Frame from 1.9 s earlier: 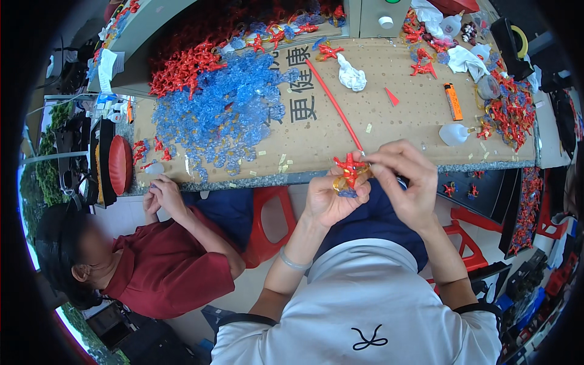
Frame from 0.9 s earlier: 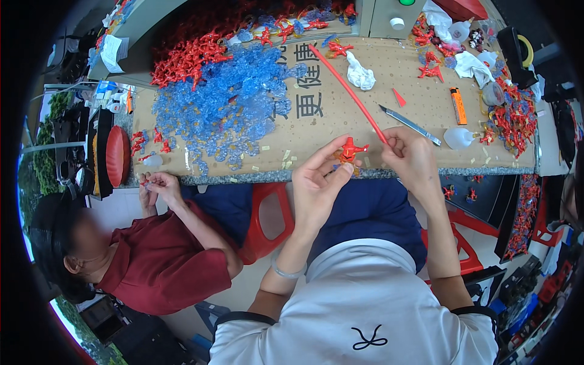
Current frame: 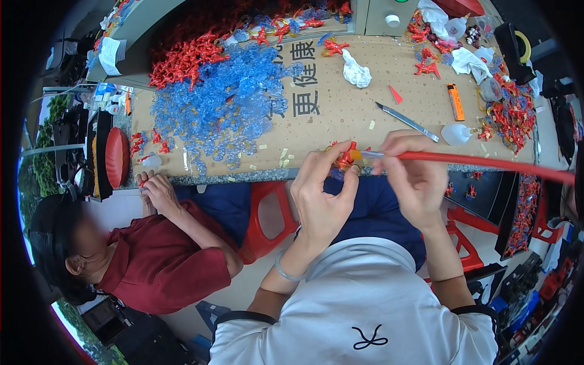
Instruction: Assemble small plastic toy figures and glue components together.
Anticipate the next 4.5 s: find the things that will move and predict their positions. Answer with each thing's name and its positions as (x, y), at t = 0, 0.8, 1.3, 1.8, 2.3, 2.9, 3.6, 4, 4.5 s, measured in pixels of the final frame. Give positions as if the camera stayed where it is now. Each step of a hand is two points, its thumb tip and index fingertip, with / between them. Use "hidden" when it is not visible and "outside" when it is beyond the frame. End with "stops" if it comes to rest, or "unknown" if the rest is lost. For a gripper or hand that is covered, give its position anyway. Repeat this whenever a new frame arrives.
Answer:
red toy figure with yellow and blue parts: (345, 159) (357, 159) (365, 162) stops
long red paintbrush: (456, 159) (347, 110) stops
left hand: (346, 169)/(344, 143) (353, 171)/(348, 145) (361, 172)/(358, 173) (364, 172)/(359, 174) (367, 171)/(360, 169) (363, 178)/(358, 174) stops
right hand: (386, 162)/(389, 151) (368, 161)/(368, 154) (373, 163)/(371, 159) (377, 165)/(378, 159) (378, 163)/(380, 159) (376, 171)/(381, 159) stops

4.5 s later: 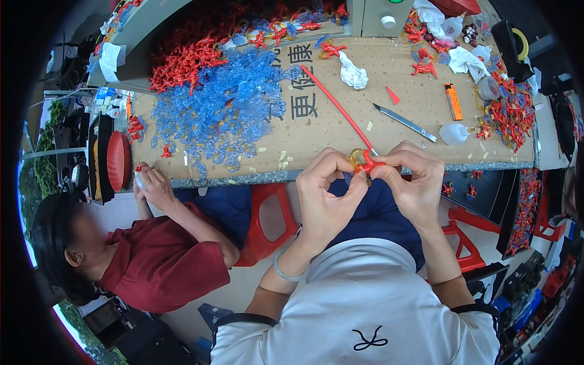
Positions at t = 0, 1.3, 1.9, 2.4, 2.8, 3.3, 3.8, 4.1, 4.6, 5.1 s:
red toy figure with yellow and blue parts: (365, 164) (369, 168) (368, 170) (369, 167) (366, 166) (365, 166) (369, 167) (370, 166) (385, 169) (371, 164)
left hand: (360, 174)/(355, 174) (350, 161)/(366, 170) (351, 160)/(379, 168) (366, 174)/(364, 159) (362, 172)/(360, 160) (363, 170)/(356, 149) (362, 174)/(353, 144) (364, 175)/(357, 141) (393, 186)/(382, 151) (374, 185)/(364, 150)
right hand: (374, 169)/(376, 161) (385, 156)/(380, 149) (379, 157)/(376, 153) (375, 153)/(375, 156) (373, 154)/(374, 155) (371, 153)/(371, 154) (376, 148)/(376, 162) (378, 147)/(377, 161) (393, 149)/(386, 156) (386, 143)/(375, 149)

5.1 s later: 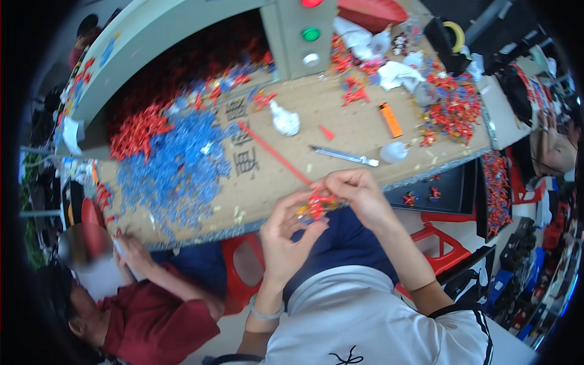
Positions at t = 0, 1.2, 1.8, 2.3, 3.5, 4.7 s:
red toy figure with yellow and blue parts: (317, 204) (274, 226) (288, 219) (299, 213) (304, 199) (319, 210)
small piece of yellow tape: hidden hidden hidden hidden (301, 176) (319, 208)
left hand: (323, 223)/(307, 194) (284, 238)/(261, 216) (297, 231)/(274, 207) (308, 224)/(286, 200) (317, 212)/(297, 194) (316, 220)/(302, 201)
right hand: (327, 182)/(319, 189) (466, 56)/(470, 58) (469, 61)/(470, 60) (470, 63)/(470, 60) (319, 188)/(309, 173) (324, 197)/(320, 197)

